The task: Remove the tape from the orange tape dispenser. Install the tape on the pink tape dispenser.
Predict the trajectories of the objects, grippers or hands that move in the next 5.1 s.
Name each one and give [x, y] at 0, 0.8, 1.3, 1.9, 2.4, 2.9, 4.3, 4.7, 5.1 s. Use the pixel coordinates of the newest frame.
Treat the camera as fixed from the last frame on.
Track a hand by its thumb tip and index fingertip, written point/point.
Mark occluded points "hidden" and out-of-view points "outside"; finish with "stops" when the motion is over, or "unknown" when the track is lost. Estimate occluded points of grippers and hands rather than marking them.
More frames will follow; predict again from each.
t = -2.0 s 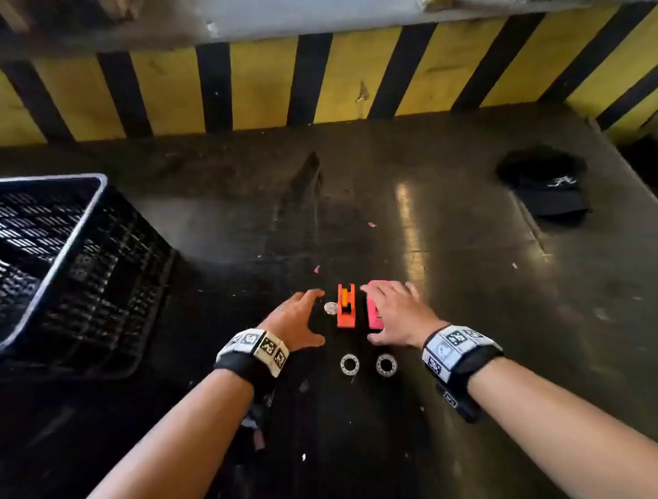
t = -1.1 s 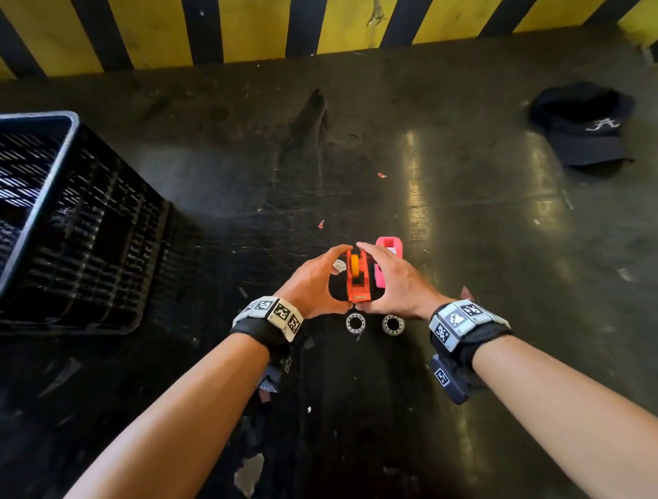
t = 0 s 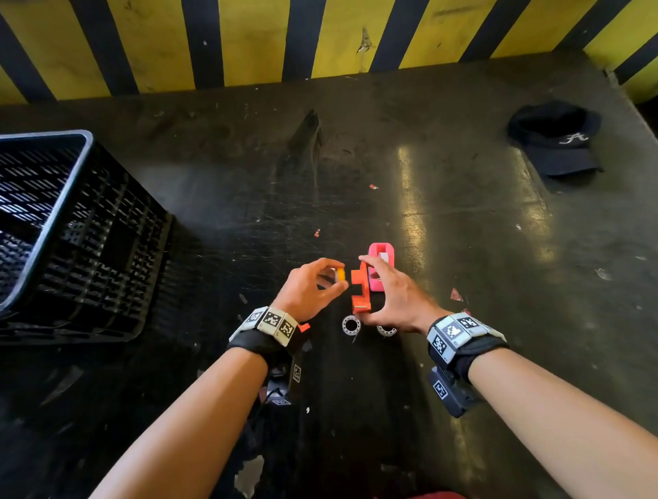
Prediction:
orange tape dispenser body: [362, 288] [384, 303] [372, 293] [372, 297] [370, 298] [373, 288] [369, 297] [369, 301] [372, 310]
orange dispenser side cover: [304, 326] [304, 326] [304, 326] [304, 326] [297, 312] [357, 307] [367, 323] [367, 327] [371, 333]
yellow tape roll: [340, 275] [326, 311] [318, 330] stops
clear tape roll: [351, 325] [354, 321] [356, 281] [367, 283] [366, 283] [368, 271] [366, 281] [369, 285] [369, 294]
left hand: [344, 286]/[342, 267] [353, 326]/[361, 304] [355, 291]/[356, 268] [323, 299]/[313, 273] [311, 316]/[284, 276] [351, 312]/[351, 257] [366, 287]/[362, 260] [370, 285]/[367, 276] [370, 324]/[372, 316]
right hand: [356, 317]/[361, 257] [381, 330]/[386, 268] [365, 322]/[371, 257] [363, 326]/[367, 272] [363, 326]/[366, 273] [366, 314]/[367, 260] [363, 329]/[369, 262] [364, 330]/[370, 263] [363, 337]/[372, 270]

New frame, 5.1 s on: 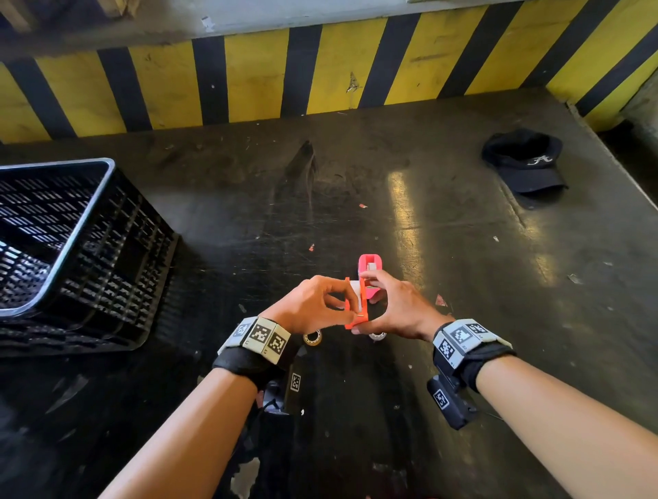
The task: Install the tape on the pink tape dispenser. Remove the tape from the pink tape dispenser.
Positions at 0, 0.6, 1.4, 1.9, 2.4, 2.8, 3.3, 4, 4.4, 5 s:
orange tape dispenser body: [358, 306] [358, 308] [361, 312] [356, 303] [338, 275] stops
orange dispenser side cover: [347, 306] [348, 308] [350, 310] [346, 301] [329, 272] stops
clear tape roll: [355, 291] [355, 295] [356, 298] [353, 292] [337, 268] stops
clear tape roll: [371, 268] [371, 268] [371, 268] [371, 268] [371, 268] [372, 268] [372, 269] [368, 276] [360, 265] [353, 256]
left hand: [356, 318]/[357, 310] [349, 320]/[355, 312] [357, 334]/[354, 266] [357, 332]/[344, 258] [339, 302]/[325, 240] [337, 303]/[326, 248] [343, 300]/[322, 242] [369, 289]/[369, 268] [359, 278]/[359, 258] [351, 268]/[351, 249]
right hand: [351, 333]/[359, 274] [352, 337]/[357, 277] [363, 343]/[361, 278] [356, 336]/[356, 276] [340, 303]/[343, 253] [341, 303]/[341, 256] [375, 302]/[376, 250] [368, 313]/[368, 260] [367, 305]/[366, 252] [373, 291]/[376, 248]

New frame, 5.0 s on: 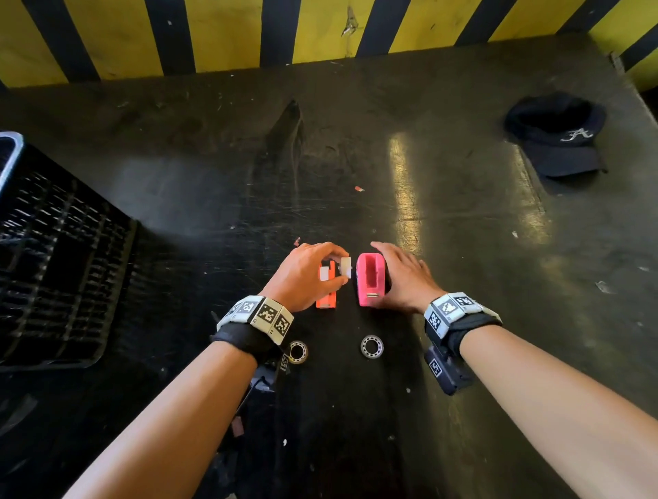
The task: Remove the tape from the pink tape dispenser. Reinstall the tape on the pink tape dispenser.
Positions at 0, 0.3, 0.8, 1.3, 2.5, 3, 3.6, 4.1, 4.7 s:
clear tape roll: [371, 347] [371, 347] [371, 347] [372, 345] [367, 328] [360, 310] [357, 273] [361, 271] [364, 273]
clear tape roll: [345, 268] [346, 280] [339, 318] hidden [330, 370] stops
small translucent tape spindle: [352, 269] [355, 278] [366, 309] [395, 339] [377, 330] hidden hidden hidden hidden
left hand: [343, 281]/[343, 256] [344, 292]/[344, 268] [341, 331]/[338, 308] [360, 360]/[374, 327] [367, 349]/[369, 315] [360, 328]/[360, 297] [357, 286]/[356, 260] [361, 290]/[360, 256] [365, 289]/[362, 271]
right hand: [368, 302]/[373, 248] [354, 279]/[355, 275] [364, 311]/[374, 315] [395, 335]/[401, 340] [376, 331]/[377, 331] [389, 318]/[388, 291] [363, 311]/[366, 251] [360, 314]/[369, 251] [361, 317]/[367, 260]

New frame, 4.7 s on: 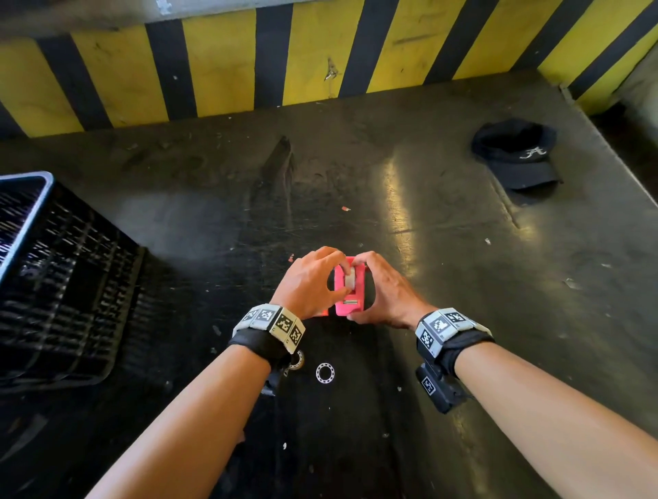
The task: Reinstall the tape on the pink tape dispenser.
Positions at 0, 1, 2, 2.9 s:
yellow tape roll: [295, 360] hidden [293, 362] [255, 303]
clear tape roll: [325, 372] [325, 372] [324, 373] [287, 305]
left hand: [351, 291]/[347, 275] [347, 312]/[359, 309] [298, 378]/[304, 346] [264, 311]/[259, 291]
right hand: [349, 318]/[351, 266] [355, 319]/[360, 269] [326, 371]/[320, 341] [284, 310]/[279, 291]

